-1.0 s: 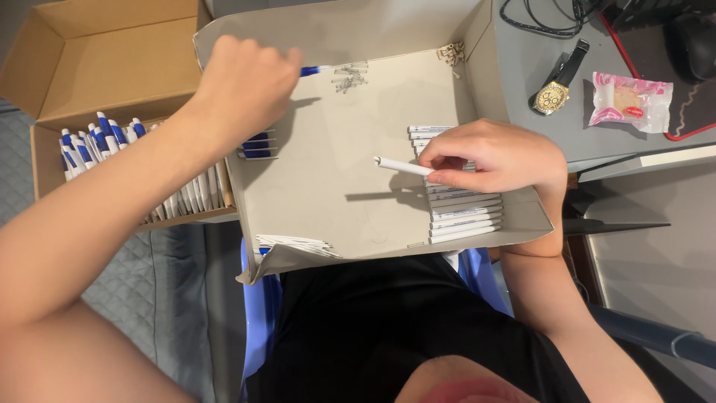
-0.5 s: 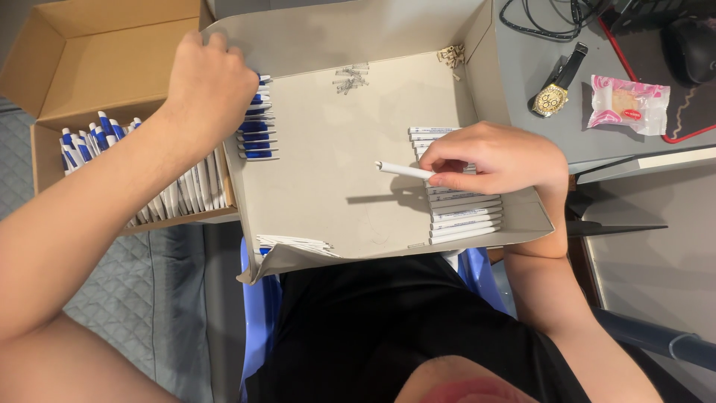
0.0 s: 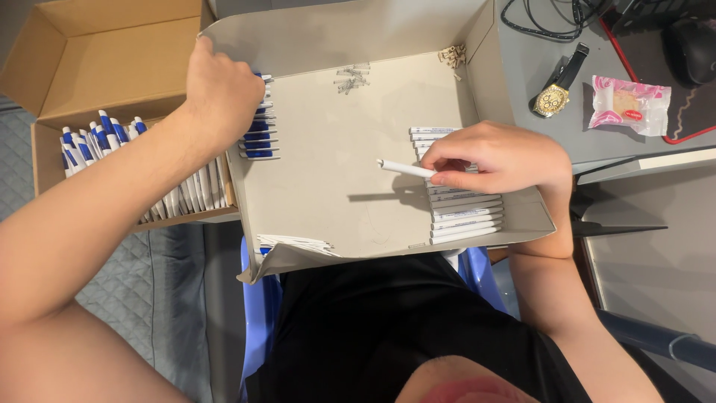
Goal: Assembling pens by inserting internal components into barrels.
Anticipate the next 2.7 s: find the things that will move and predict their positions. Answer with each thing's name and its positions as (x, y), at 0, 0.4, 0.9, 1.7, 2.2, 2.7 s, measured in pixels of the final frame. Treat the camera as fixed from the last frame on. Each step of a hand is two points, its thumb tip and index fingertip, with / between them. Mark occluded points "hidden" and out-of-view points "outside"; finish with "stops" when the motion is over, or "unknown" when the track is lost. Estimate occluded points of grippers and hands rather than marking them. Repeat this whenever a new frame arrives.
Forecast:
white pen barrel: (414, 170) (409, 168) (398, 194) (401, 199) hidden hidden
blue and white pen top: (261, 76) (256, 78) (246, 82) stops
left hand: (222, 104)/(226, 116) (237, 103)/(245, 113) (343, 189)/(335, 205) (328, 196)/(337, 210) (326, 204)/(309, 225) (312, 217)/(286, 233)
right hand: (434, 179)/(430, 178) (432, 176)/(433, 175) (434, 196)/(430, 191) (409, 212)/(377, 182) (390, 207)/(359, 197) (387, 200)/(396, 198)

